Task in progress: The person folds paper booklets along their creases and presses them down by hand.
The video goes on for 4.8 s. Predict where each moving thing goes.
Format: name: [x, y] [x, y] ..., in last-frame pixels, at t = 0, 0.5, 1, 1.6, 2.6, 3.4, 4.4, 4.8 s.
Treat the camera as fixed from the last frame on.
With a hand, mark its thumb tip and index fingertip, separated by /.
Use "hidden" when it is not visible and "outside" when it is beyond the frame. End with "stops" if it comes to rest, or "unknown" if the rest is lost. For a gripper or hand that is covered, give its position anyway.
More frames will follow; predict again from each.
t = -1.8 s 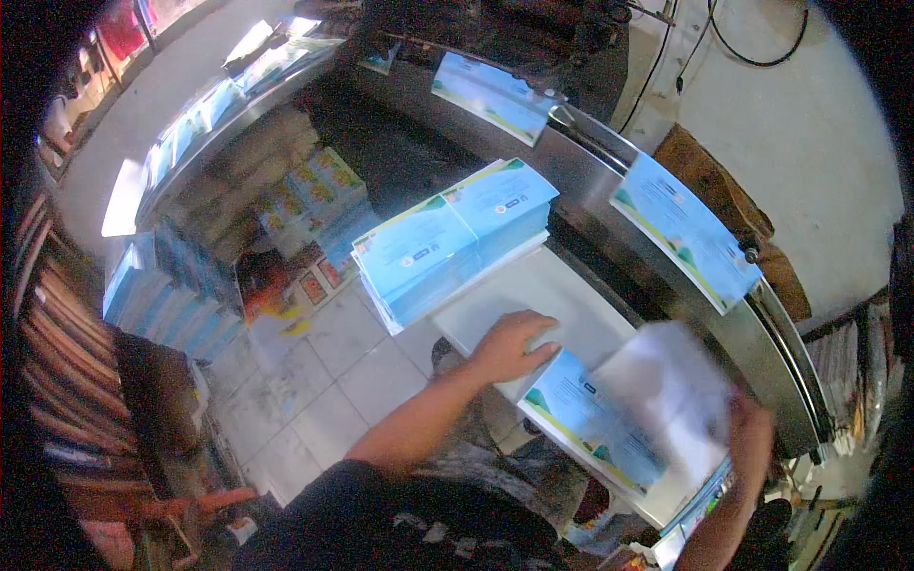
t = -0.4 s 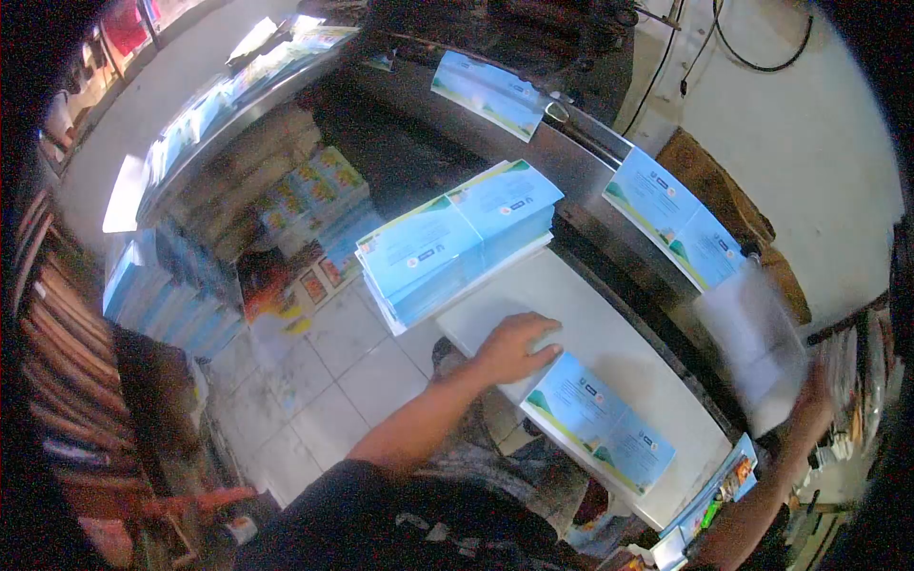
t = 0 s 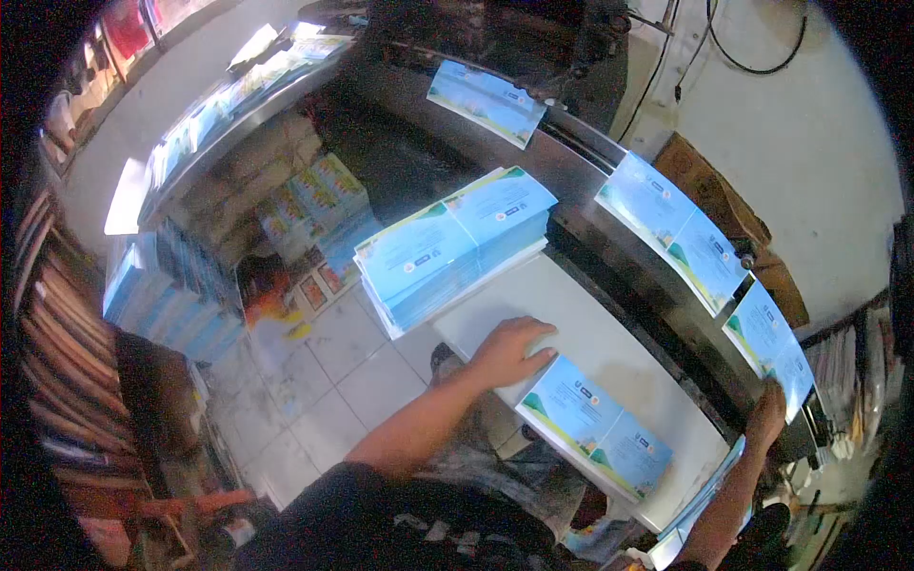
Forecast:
light blue booklet: [768, 343] [476, 94] stops
light blue booklet: [596, 425] [593, 421] [820, 304] [671, 227] [671, 227] [671, 227] [731, 300] [664, 437]
light blue booklet: hidden hidden [592, 422] [592, 422] [779, 351] [774, 348] [672, 232] [672, 232]
left hand: [552, 355]/[552, 330] [552, 354]/[553, 329] [551, 351]/[552, 327] [550, 352]/[552, 328] [550, 347]/[551, 324] [558, 340]/[563, 318] [754, 372]/[755, 339] [540, 352]/[537, 347]
right hand: [767, 393]/[771, 376] [585, 473]/[603, 443] [820, 362]/[831, 342] [665, 429]/[682, 408] [778, 395]/[787, 371] [769, 348]/[784, 338] [743, 394]/[772, 377] [704, 464]/[714, 455]

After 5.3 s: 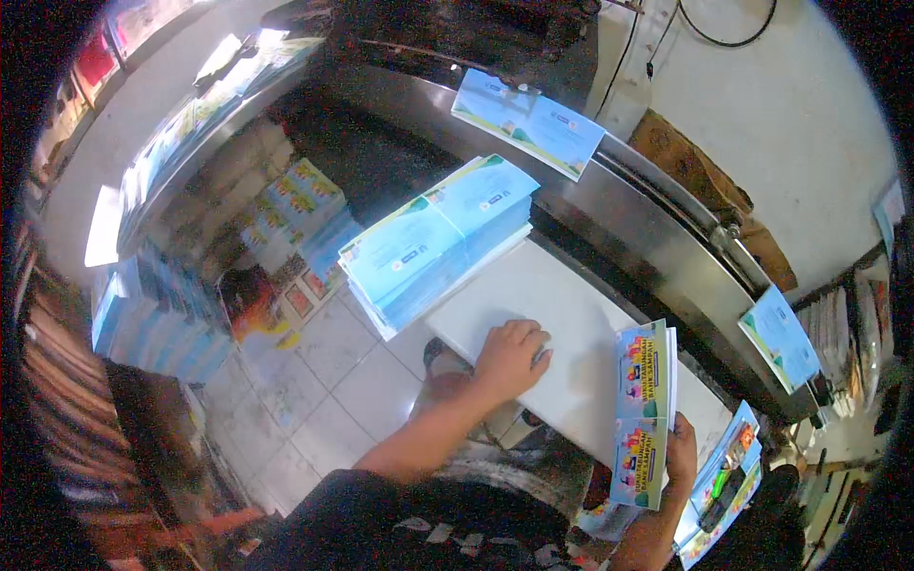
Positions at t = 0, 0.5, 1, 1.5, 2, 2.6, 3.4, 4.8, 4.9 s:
light blue booklet: [644, 414] [644, 413] [645, 415] [643, 415] [642, 412] [657, 401] [748, 289] [692, 230] [692, 230]
right hand: [658, 428]/[655, 420] [653, 423]/[655, 415] [658, 422]/[655, 416] [659, 420]/[653, 416] [655, 421]/[653, 414] [689, 421]/[693, 411] [759, 331]/[751, 302] [673, 392]/[693, 377] [672, 392]/[692, 376]

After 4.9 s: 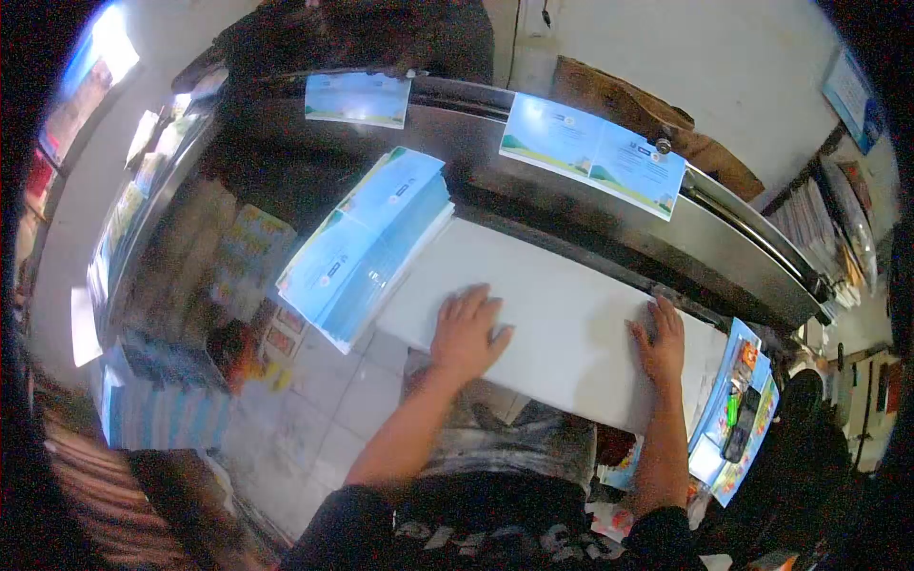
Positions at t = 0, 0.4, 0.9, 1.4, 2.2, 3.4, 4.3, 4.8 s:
left hand: [508, 332]/[496, 303] [505, 330]/[493, 302] [493, 330]/[484, 306] stops
right hand: [636, 327]/[655, 305] [637, 324]/[652, 303] [635, 324]/[647, 304] [634, 322]/[646, 304] [636, 323]/[647, 304] [498, 128]/[514, 113] [105, 220]/[111, 220] [102, 249]/[104, 251]

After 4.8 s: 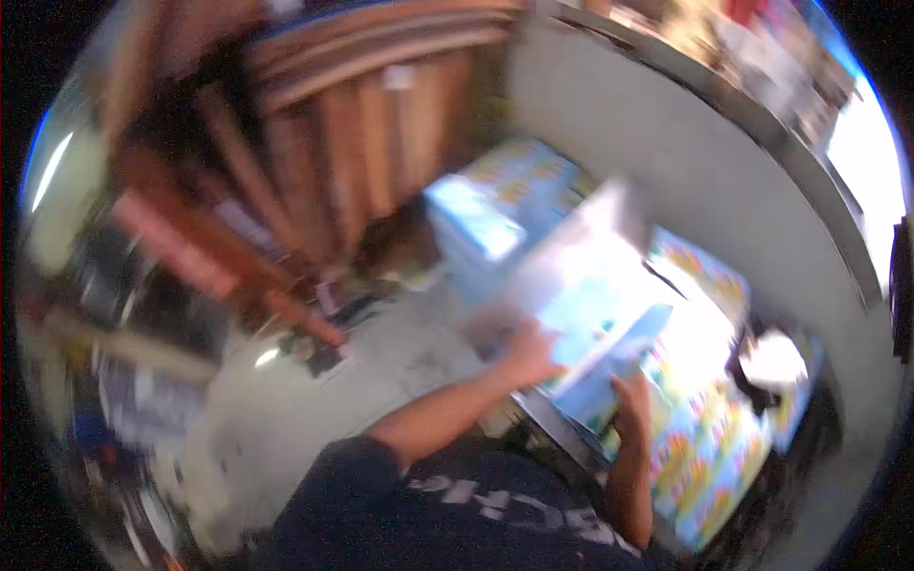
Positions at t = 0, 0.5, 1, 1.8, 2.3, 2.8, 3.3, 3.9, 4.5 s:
bunch of light blue booklets: [600, 331] [588, 323] [501, 239] [546, 281] [539, 298] [544, 296] [536, 305] [542, 298] [538, 308]
left hand: [561, 370]/[557, 333] [561, 339]/[555, 326] [489, 282]/[486, 266] [527, 309]/[543, 280] [520, 319]/[534, 301] [535, 314]/[540, 325] [529, 317]/[530, 327] stops
right hand: [615, 382]/[621, 365] [636, 375]/[638, 359] [524, 356]/[559, 317] [556, 344]/[586, 320] [595, 341]/[620, 323] [522, 337]/[552, 323] [570, 344]/[609, 334] [543, 333]/[566, 309] [612, 342]/[640, 324]

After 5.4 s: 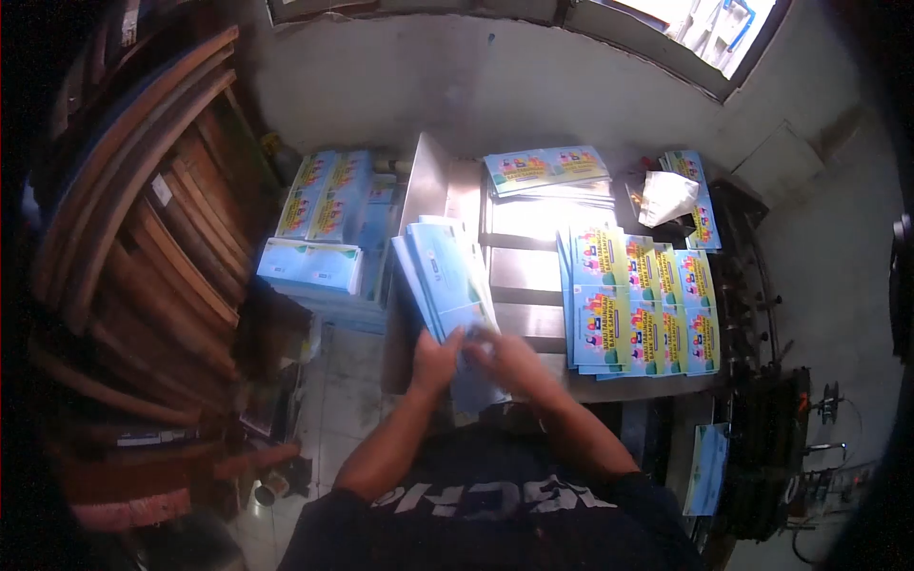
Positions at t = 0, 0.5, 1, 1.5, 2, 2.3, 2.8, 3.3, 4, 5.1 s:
bunch of light blue booklets: [450, 307] [456, 315] [452, 314] [451, 314] [452, 314] [454, 313] [521, 339] [540, 300] [524, 345] [516, 377]
left hand: [460, 328]/[455, 321] [456, 330]/[452, 322] [452, 329]/[449, 322] [454, 332]/[449, 321] [454, 330]/[448, 316] [453, 328]/[450, 320] [480, 316]/[477, 289] [526, 330]/[505, 293] [493, 348]/[506, 333] [449, 377]/[435, 355]
right hand: [489, 339]/[498, 318] [608, 302]/[616, 283] [591, 308]/[601, 291] [562, 318]/[580, 303] [508, 328]/[517, 319] [482, 340]/[497, 312] [542, 345]/[549, 286] [532, 338]/[529, 311] [574, 360]/[576, 309] [576, 398]/[591, 375]

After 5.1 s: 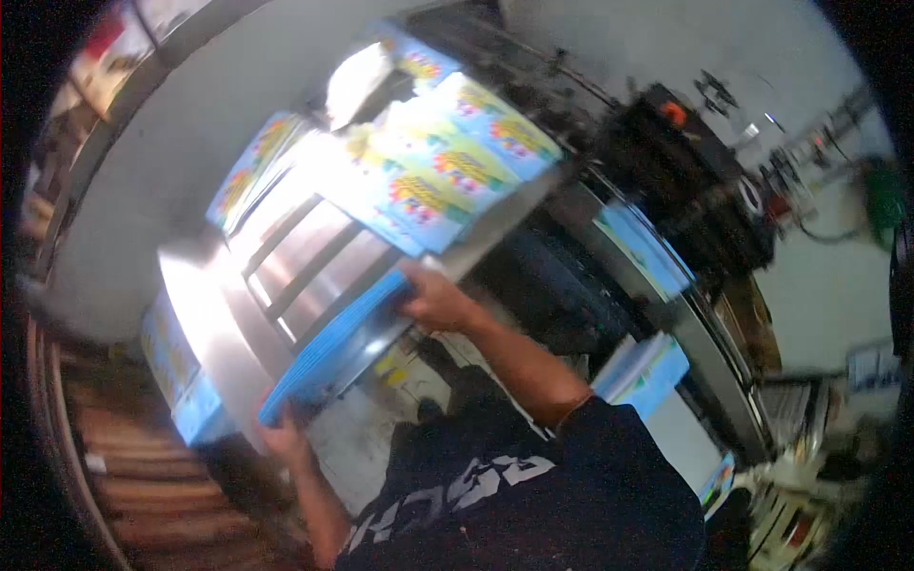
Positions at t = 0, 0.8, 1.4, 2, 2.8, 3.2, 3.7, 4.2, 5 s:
light blue booklet: [644, 250] [644, 250] [588, 213] [573, 382] [730, 471] [765, 432] [720, 463] [695, 509] [664, 523]
bunch of light blue booklets: [336, 347] [663, 459] [702, 507] [686, 485] [674, 448] [689, 456] [708, 466] stops
left hand: [286, 401]/[267, 393] [639, 297]/[625, 298] [568, 222]/[562, 205] [560, 385]/[542, 369] [714, 432]/[705, 418] [754, 423]/[750, 409] [724, 467]/[725, 455] [700, 508]/[698, 497] [658, 508]/[654, 502]
right hand: [393, 315]/[391, 281] [704, 496]/[712, 490] [730, 524]/[732, 523] [713, 507]/[713, 504] [704, 458]/[709, 458] [757, 469]/[760, 450] [721, 488]/[722, 473] [705, 518]/[708, 510] [680, 522]/[676, 517]

